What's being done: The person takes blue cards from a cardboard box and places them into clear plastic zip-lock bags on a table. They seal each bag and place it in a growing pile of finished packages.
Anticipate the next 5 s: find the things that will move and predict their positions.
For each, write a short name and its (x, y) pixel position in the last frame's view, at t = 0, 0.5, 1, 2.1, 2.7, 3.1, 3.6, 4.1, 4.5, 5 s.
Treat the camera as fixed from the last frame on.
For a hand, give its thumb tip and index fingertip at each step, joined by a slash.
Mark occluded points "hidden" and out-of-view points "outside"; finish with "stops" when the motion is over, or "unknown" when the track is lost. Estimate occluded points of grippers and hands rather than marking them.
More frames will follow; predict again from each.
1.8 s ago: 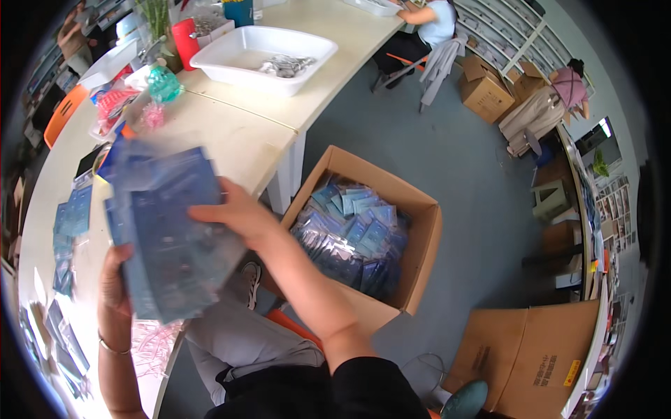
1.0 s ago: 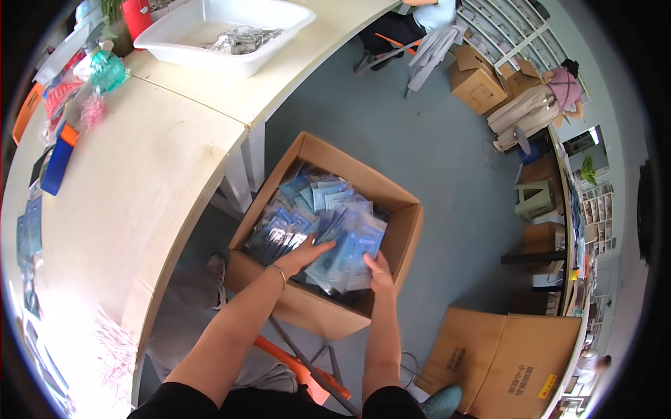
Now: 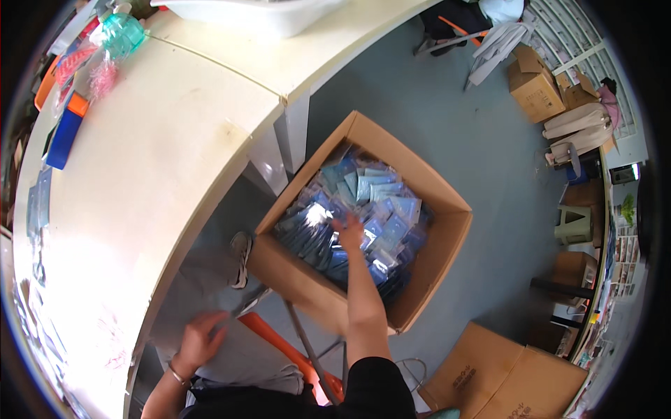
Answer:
stack of bagged blue cards: (351, 257) (355, 267) (363, 274) (364, 270) (365, 271) (360, 270) (362, 269) (363, 270) (359, 270) (360, 265)
left hand: (222, 331)/(222, 316) (229, 326)/(231, 315) (232, 326)/(235, 315) (241, 323)/(243, 312) (231, 326)/(233, 316) (236, 325)/(237, 315) (238, 323)/(240, 315) (238, 323)/(242, 315) (241, 325)/(244, 316) (244, 326)/(245, 318)
right hand: (333, 222)/(349, 212) (366, 281)/(362, 255) (384, 274)/(379, 263) (366, 258)/(385, 252) (385, 282)/(401, 285) (385, 284)/(395, 285) (384, 292)/(386, 291) (381, 293)/(385, 290) (361, 282)/(370, 279) (355, 263)/(383, 270)

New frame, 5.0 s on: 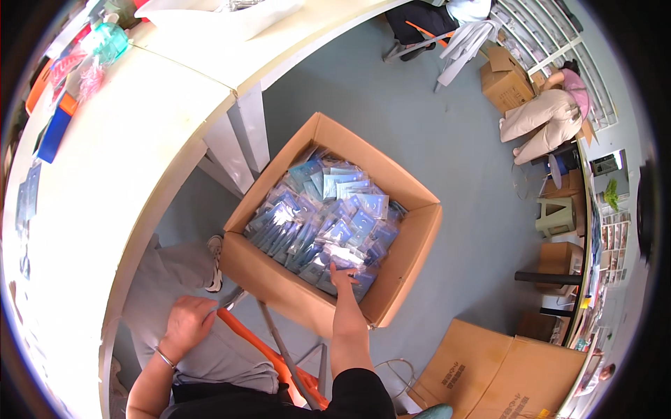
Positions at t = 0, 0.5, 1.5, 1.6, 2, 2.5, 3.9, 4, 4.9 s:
stack of bagged blue cards: (335, 264) (336, 264) (317, 303) (317, 303) (317, 303) (317, 303) (317, 303) (317, 303) hidden
blue card in clear bag: hidden hidden hidden hidden (27, 199) (27, 199) (53, 220) (53, 222) (48, 242)
left hand: (213, 314)/(214, 305) (210, 315)/(212, 307) (175, 359)/(163, 360) (153, 369)/(144, 371) (71, 363)/(68, 364) (31, 247)/(22, 239) (60, 287)/(49, 254) (60, 280)/(48, 252) (57, 265)/(44, 247)
right hand: (330, 262)/(359, 269) (344, 263)/(367, 271) (271, 226)/(270, 232) (241, 217)/(238, 220) (86, 243)/(95, 242) (82, 247)/(86, 239) (76, 262)/(63, 222) (76, 260)/(62, 228) (82, 263)/(70, 250)

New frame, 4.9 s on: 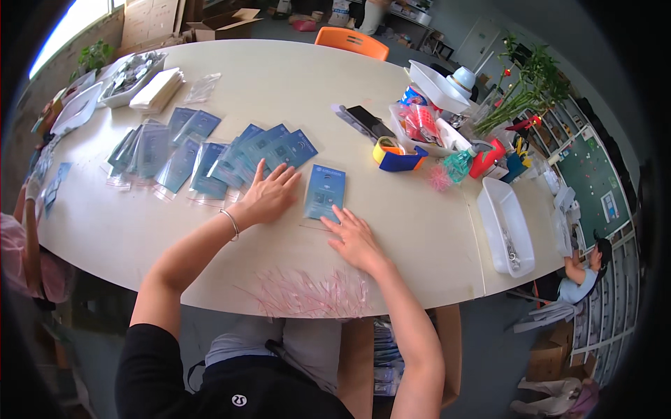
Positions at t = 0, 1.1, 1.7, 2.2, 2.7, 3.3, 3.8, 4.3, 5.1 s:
blue card in clear bag: (325, 193) (311, 201) (311, 205) (312, 207) (318, 208) (319, 207) (316, 209) (314, 209) (346, 203)
left hand: (292, 198)/(297, 173) (315, 239)/(332, 216) (308, 240)/(319, 225) (291, 258)/(295, 239) (296, 251)/(292, 243) (295, 243)/(293, 235) (292, 243)/(287, 241) (289, 244)/(293, 228) (269, 234)/(277, 205)
right hand: (329, 242)/(325, 219) (378, 304)/(383, 304) (339, 243)/(336, 234) (337, 243)/(339, 240) (335, 249)/(340, 246) (336, 247)/(342, 248) (336, 248)/(342, 250) (337, 248)/(342, 247) (356, 252)/(363, 230)

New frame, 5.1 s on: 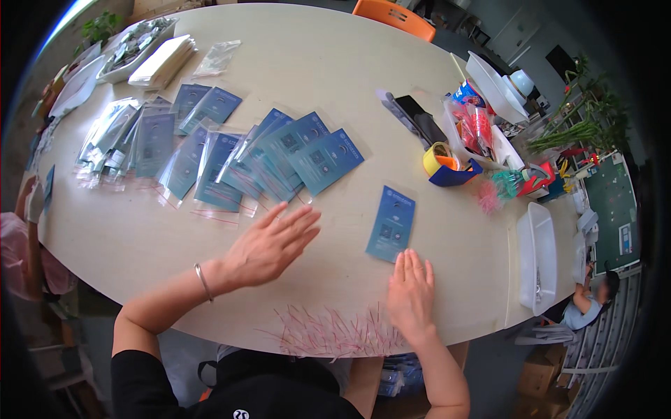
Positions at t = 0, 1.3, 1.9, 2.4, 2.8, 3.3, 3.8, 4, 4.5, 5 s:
blue card in clear bag: (391, 224) (429, 214) stops
blue card in clear bag: (326, 161) (340, 220) (338, 218) (340, 224) (346, 227) stops
left hand: (296, 254)/(309, 220) (336, 262)/(361, 246) (339, 263)/(363, 240) (336, 270)/(360, 243) (311, 282)/(320, 260) (311, 269)/(309, 261) (311, 264)/(308, 259) (312, 264)/(307, 258) (309, 264)/(305, 258) (319, 278)/(339, 261)
right hand: (392, 279)/(403, 254) (355, 282)/(361, 279) (410, 345)/(413, 343) (367, 266)/(369, 255) (362, 272)/(365, 267) (362, 271)/(367, 268) (362, 272)/(367, 271) (362, 271)/(367, 272) (361, 270)/(367, 274) (354, 274)/(354, 256)

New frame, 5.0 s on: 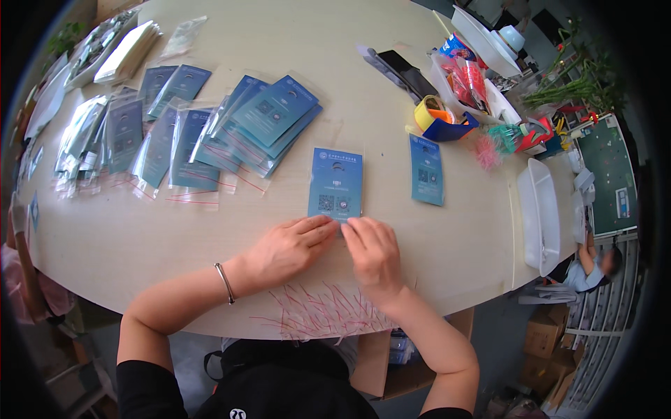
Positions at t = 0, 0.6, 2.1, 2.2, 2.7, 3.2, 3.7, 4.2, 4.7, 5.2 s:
blue card in clear bag: (335, 191) (408, 178) (416, 181) stops
blue card in clear bag: (276, 110) (282, 108) (315, 186) (316, 185) (313, 185) (312, 184) (310, 182) (312, 183) (317, 189) (318, 197)
left hand: (312, 253)/(332, 231) (243, 133)/(264, 113) (326, 232)/(346, 210) (326, 232)/(346, 210) (326, 232)/(345, 209) (324, 232)/(346, 208) (320, 230)/(343, 205) (322, 231)/(344, 201) (317, 230)/(334, 199) (296, 251)/(292, 236)
right hand: (350, 244)/(347, 224) (420, 234)/(420, 205) (374, 270)/(379, 262) (353, 258)/(358, 247) (340, 254)/(347, 249) (344, 247)/(350, 239) (415, 291)/(419, 292) (425, 293)/(432, 293) (348, 230)/(349, 211) (348, 239)/(352, 235)

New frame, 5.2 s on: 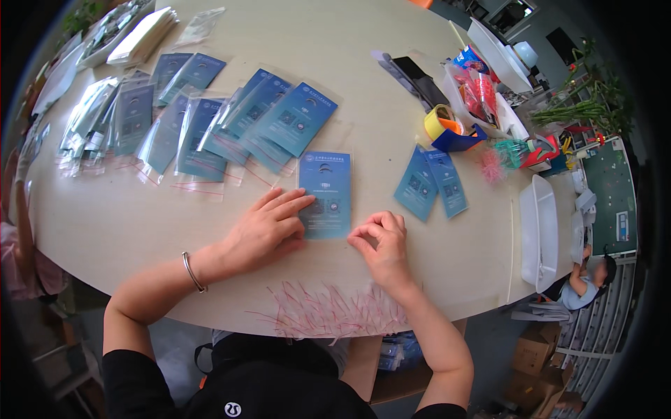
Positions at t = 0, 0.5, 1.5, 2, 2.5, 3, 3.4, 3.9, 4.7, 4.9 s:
blue card in clear bag: (325, 196) (327, 197) (379, 181) (397, 182) stops
blue card in clear bag: (298, 118) (298, 118) (302, 118) (322, 185) (316, 186) (314, 186) (312, 186) (312, 190) (319, 192) (319, 193)
left hand: (299, 248)/(296, 233) (295, 236)/(289, 230) (279, 181)/(300, 151) (313, 235)/(331, 223) (315, 236)/(343, 225) unknown
right hand: (350, 241)/(355, 237) (349, 238)/(356, 240) (386, 241)/(387, 212) (356, 252)/(355, 236) (339, 259)/(344, 258) (425, 324)/(428, 324) (420, 298)/(423, 294) (344, 240)/(350, 217) (344, 237)/(349, 234) (345, 237)/(350, 235)

